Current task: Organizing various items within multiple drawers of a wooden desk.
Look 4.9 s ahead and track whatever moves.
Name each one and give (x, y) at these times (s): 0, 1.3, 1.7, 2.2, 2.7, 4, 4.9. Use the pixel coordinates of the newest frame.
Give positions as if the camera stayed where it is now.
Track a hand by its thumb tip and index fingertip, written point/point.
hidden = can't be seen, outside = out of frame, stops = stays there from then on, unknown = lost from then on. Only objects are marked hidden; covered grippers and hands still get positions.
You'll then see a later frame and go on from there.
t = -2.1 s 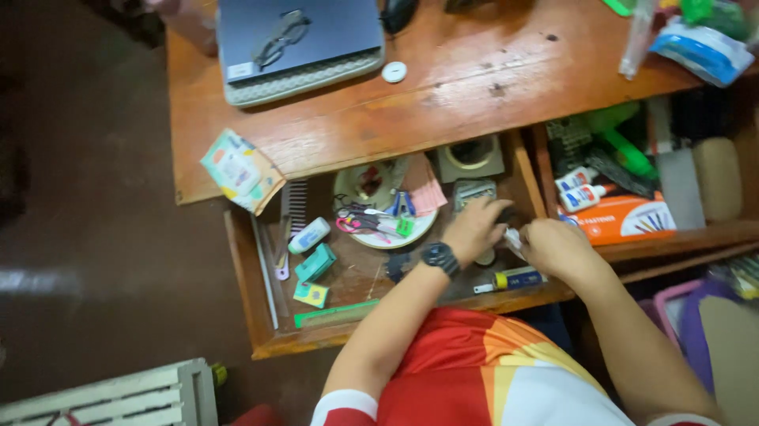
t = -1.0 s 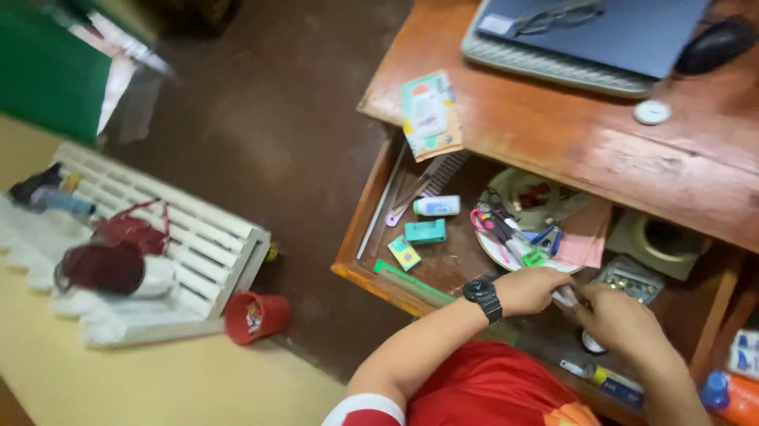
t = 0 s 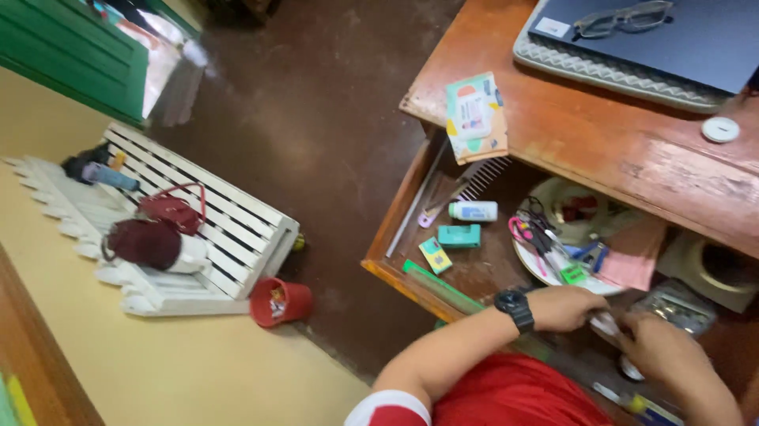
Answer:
white wet wipe: (605, 323) (617, 335) (613, 332) (627, 340) (723, 371) outside outside
small blue staple box: (659, 415) (659, 415) (659, 415) (659, 415) (659, 415) (659, 415) (689, 420)
left hand: (586, 322)/(608, 319) (593, 332)/(611, 326) (598, 328)/(621, 322) (598, 335)/(621, 328) (636, 348)/(660, 348) (679, 373)/(682, 369) (637, 399)/(645, 389)
right hand: (611, 339)/(620, 336) (630, 351)/(635, 341) (619, 350)/(625, 345) (645, 356)/(641, 346) (711, 384)/(722, 386) (749, 423)/(754, 420) (746, 421)/(749, 418)

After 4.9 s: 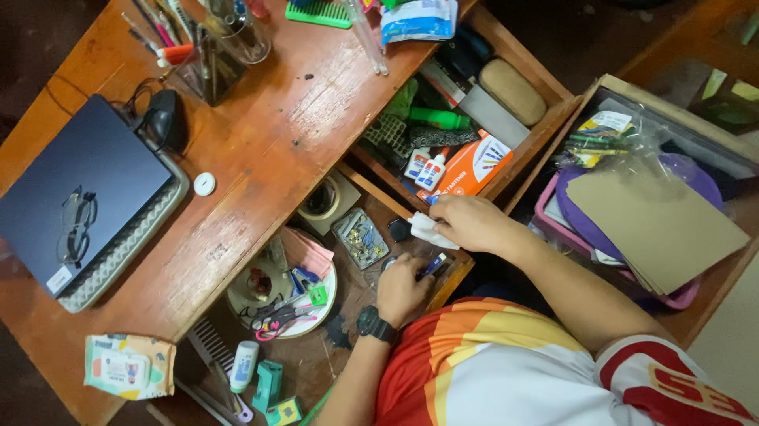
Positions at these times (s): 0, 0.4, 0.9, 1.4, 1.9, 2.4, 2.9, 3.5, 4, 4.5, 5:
white wet wipe: (428, 230) (425, 225) (425, 229) (406, 217) (397, 245) (388, 272) (414, 260) stops
small blue staple box: (434, 266) (369, 235) (368, 216) (361, 212) stops
small black object: (400, 230) (400, 230) (400, 230) (386, 230) (378, 224) (383, 225) (385, 230) (407, 222) hidden hidden hidden
clear plastic bag of crayons: (608, 140) (608, 140) (608, 140) (608, 140) (608, 140) (608, 140) (608, 140) (583, 140) (519, 173) (441, 232) (420, 210)
left hand: (430, 280)/(425, 267) (378, 248)/(363, 241) (378, 231)/(355, 217) (397, 243)/(380, 221) (384, 234)/(366, 214) (388, 235)/(376, 213) (389, 239)/(380, 221) (402, 232)/(403, 213) (446, 241)/(416, 193) (445, 261)/(427, 213) (419, 231)/(401, 195)
right hand: (435, 229)/(436, 221) (435, 231)/(435, 221) (432, 232)/(435, 223) (418, 231)/(420, 225) (404, 256)/(404, 249) (412, 276)/(409, 271) (514, 182)/(506, 173) (592, 162)/(603, 140) (541, 187)/(531, 168) (461, 217)/(439, 195) (460, 189)/(436, 189)

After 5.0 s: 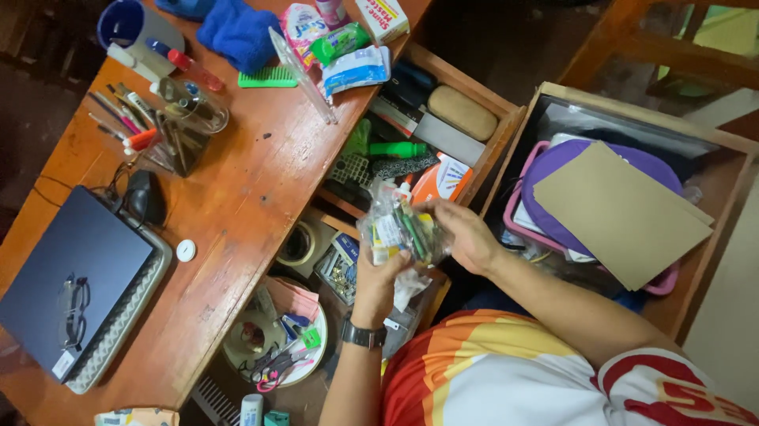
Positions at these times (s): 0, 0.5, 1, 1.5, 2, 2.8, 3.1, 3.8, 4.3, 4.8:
clear plastic bag of crayons: (403, 232) (330, 164) (330, 120) stops
brown cardboard sheets: (621, 213) (621, 213) (659, 178) (633, 172) (645, 188) (639, 192) (636, 192) (671, 176) (660, 151) (608, 153)
round purple fan: (601, 192) (601, 192) (601, 192) (601, 192) (719, 153) (731, 161) (726, 158) (709, 193) outside outside
left hand: (405, 252)/(386, 220) (333, 175)/(310, 160) (275, 126)/(252, 135) (523, 190)/(518, 161) (519, 195)/(520, 159) (524, 186)/(530, 158) (523, 183)/(529, 156) (516, 178)/(524, 156) (543, 157)/(552, 145) (523, 150)/(528, 137)
right hand: (440, 207)/(418, 210) (488, 184)/(482, 169) (594, 150)/(606, 131) (585, 160)/(600, 119) (615, 160)/(611, 135) (612, 151)/(613, 134) (615, 156)/(618, 137) (639, 146)/(649, 125) (646, 129)/(654, 114) (673, 142)/(676, 135)

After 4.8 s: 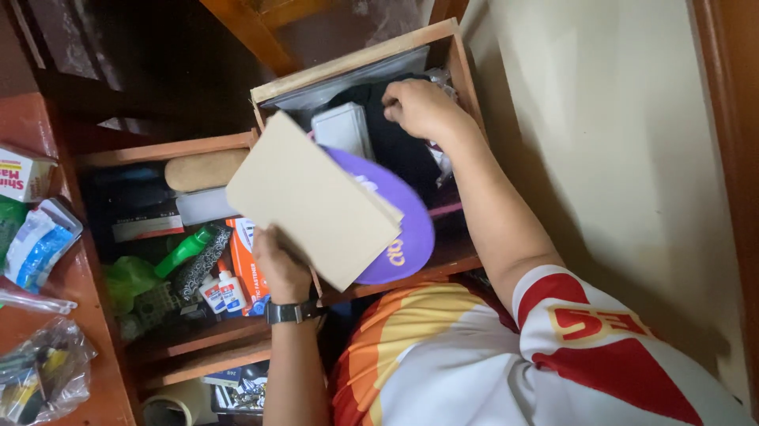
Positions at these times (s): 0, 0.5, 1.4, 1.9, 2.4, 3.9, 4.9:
brown cardboard sheets: (313, 200) (230, 197) (277, 228) (283, 236) (293, 251) (310, 285) (312, 282)
round purple fan: (382, 222) (283, 257) (296, 259) (295, 259) (297, 283) (321, 331) (330, 328)
left hand: (276, 224)/(275, 204) (255, 232)/(271, 247) (260, 237)/(276, 223) (255, 245)/(273, 232) (255, 254)/(273, 236) (268, 292)/(282, 281) (270, 292)/(283, 278)
right hand: (387, 113)/(387, 103) (401, 152)/(384, 101) (397, 128)/(391, 120) (400, 136)/(397, 131) (396, 149)/(393, 148) (410, 181)/(405, 173) (407, 180)/(405, 173)

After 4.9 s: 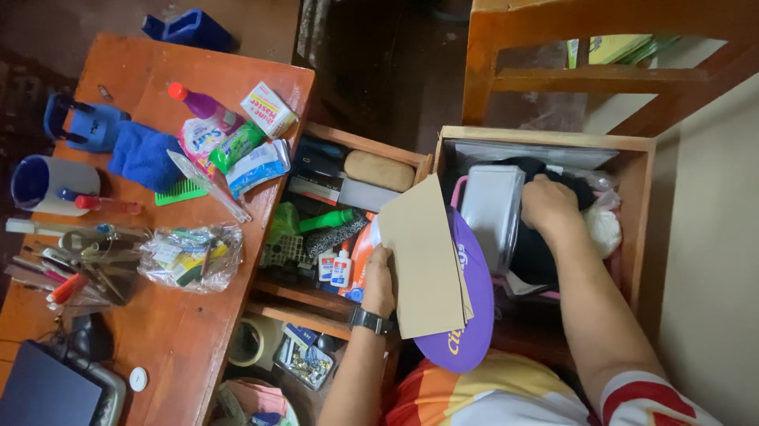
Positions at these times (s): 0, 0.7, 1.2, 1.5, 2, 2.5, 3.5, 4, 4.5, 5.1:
brown cardboard sheets: (423, 258) (430, 262) (433, 259) (434, 257) (434, 254) (436, 251) (433, 252) (429, 248) (431, 244) (427, 240)
round purple fan: (465, 296) (475, 296) (479, 295) (482, 292) (483, 289) (485, 283) (484, 283) (485, 278) (491, 264) (490, 252)
left hand: (389, 251)/(401, 245) (391, 249)/(405, 244) (397, 249)/(409, 244) (397, 246)/(409, 243) (396, 245)/(408, 240) (394, 242)/(408, 242) (395, 243)/(406, 237) (390, 242)/(403, 235) (389, 238)/(397, 240) (386, 239)/(390, 225)
right hand: (538, 208)/(537, 200) (539, 205)/(537, 201) (545, 201)/(543, 194) (545, 202)/(542, 195) (545, 202)/(543, 190) (542, 191)/(541, 188) (545, 194)/(545, 181) (543, 193)/(540, 188) (491, 181)/(471, 183) (467, 203)/(451, 186)

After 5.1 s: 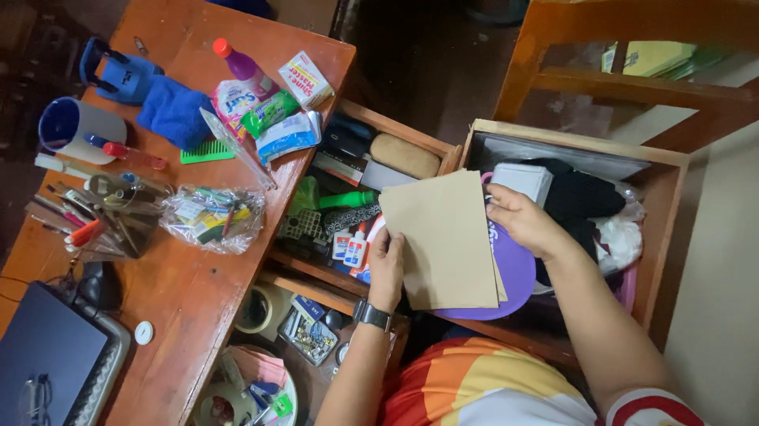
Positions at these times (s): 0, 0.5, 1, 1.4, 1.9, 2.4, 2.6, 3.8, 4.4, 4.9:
brown cardboard sheets: (441, 241) (447, 247) (447, 219) (431, 228) (361, 220) (348, 213) (352, 207) (400, 200) (399, 186) (169, 276)
round purple fan: (503, 260) (506, 267) (489, 250) (471, 254) (394, 246) (384, 238) (391, 236) (397, 263) (432, 241) (236, 268)
white rectangular plastic case: (518, 193) (518, 193) (518, 193) (518, 193) (513, 203) (497, 200) (499, 199) (444, 202) (356, 238) (195, 327)
left hand: (400, 235)/(405, 223) (407, 235)/(400, 218) (412, 255)/(407, 242) (395, 260)/(385, 236) (342, 257)/(337, 233) (328, 255)/(326, 230) (330, 253)/(327, 230) (379, 244)/(374, 227) (377, 260)/(353, 232) (242, 337)/(198, 342)
right hand: (486, 209)/(472, 192) (480, 207)/(472, 196) (483, 199)/(481, 175) (475, 206)/(467, 187) (540, 179)/(550, 166) (510, 184)/(549, 143) (515, 179)/(542, 150) (466, 189)/(485, 152) (454, 200)/(451, 184) (444, 207)/(440, 192)

